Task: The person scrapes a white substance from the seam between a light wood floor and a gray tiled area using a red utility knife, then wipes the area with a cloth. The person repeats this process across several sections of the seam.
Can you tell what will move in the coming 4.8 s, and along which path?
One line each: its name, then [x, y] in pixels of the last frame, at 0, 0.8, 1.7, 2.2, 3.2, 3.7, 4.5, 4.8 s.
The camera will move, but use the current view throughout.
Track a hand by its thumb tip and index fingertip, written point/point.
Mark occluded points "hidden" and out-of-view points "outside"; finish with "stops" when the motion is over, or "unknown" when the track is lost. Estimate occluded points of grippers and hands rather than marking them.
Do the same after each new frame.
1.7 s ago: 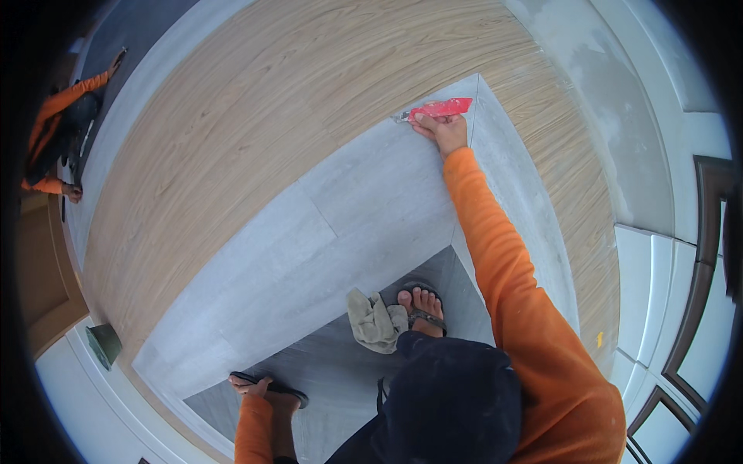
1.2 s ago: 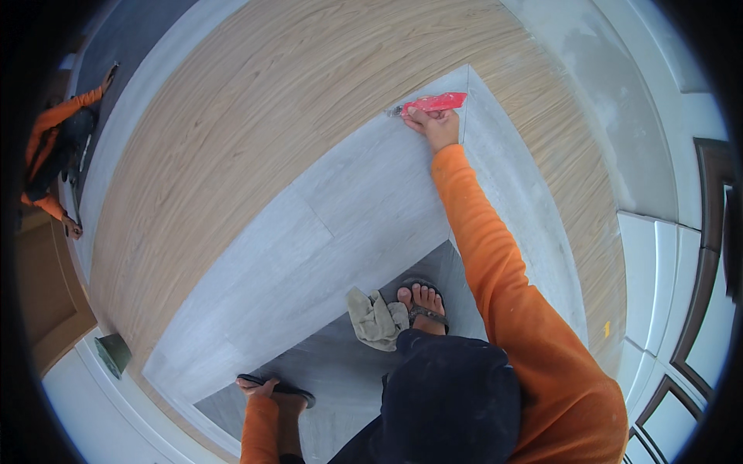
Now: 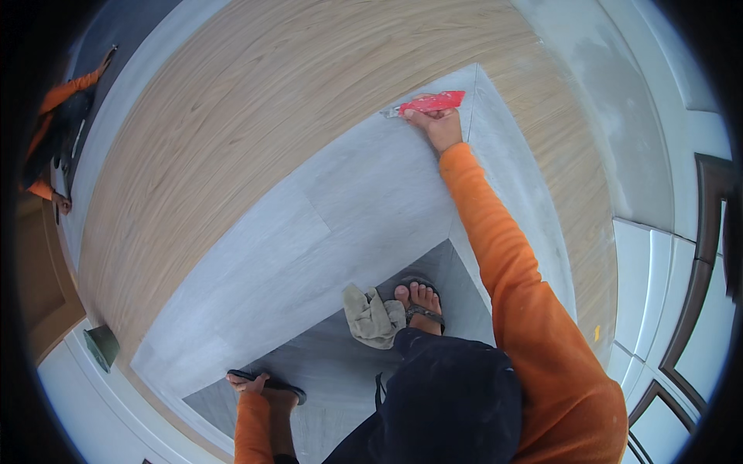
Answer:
red utility knife: [427, 103] [428, 104] [442, 103] stops

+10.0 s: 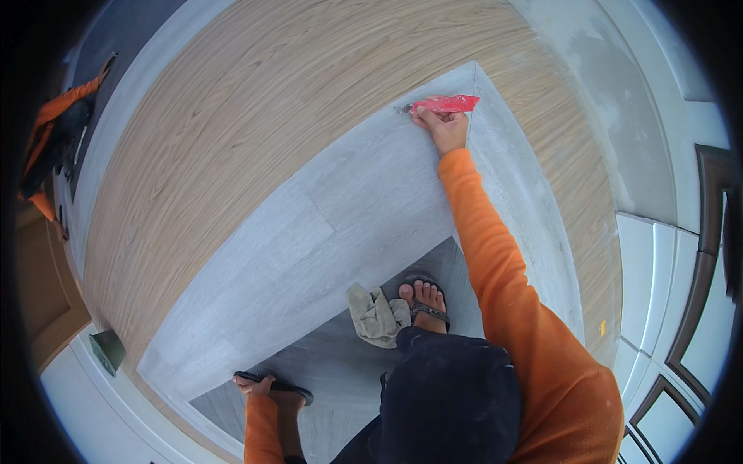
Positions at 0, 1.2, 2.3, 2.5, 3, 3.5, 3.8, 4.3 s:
red utility knife: [441, 104] [464, 108] [458, 105] [461, 103] [460, 104] [461, 105] [455, 107] [496, 127]
right hand: [420, 107]/[423, 99] [446, 105]/[449, 100] [440, 103]/[444, 97] [439, 102]/[443, 95] [438, 100]/[442, 94] [438, 102]/[445, 97] [445, 102]/[443, 99] [499, 122]/[494, 117]

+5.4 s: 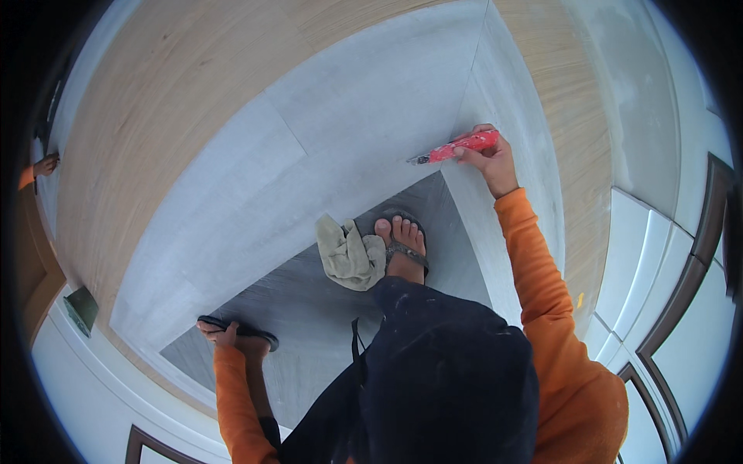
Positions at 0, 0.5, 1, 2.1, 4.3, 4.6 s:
red utility knife: [459, 146] [454, 146] [446, 151] [449, 150] [416, 199] [414, 197]
right hand: [460, 147]/[469, 135] [456, 144]/[470, 129] [450, 145]/[465, 131] [452, 146]/[469, 134] [412, 206]/[410, 183] [411, 202]/[409, 181]

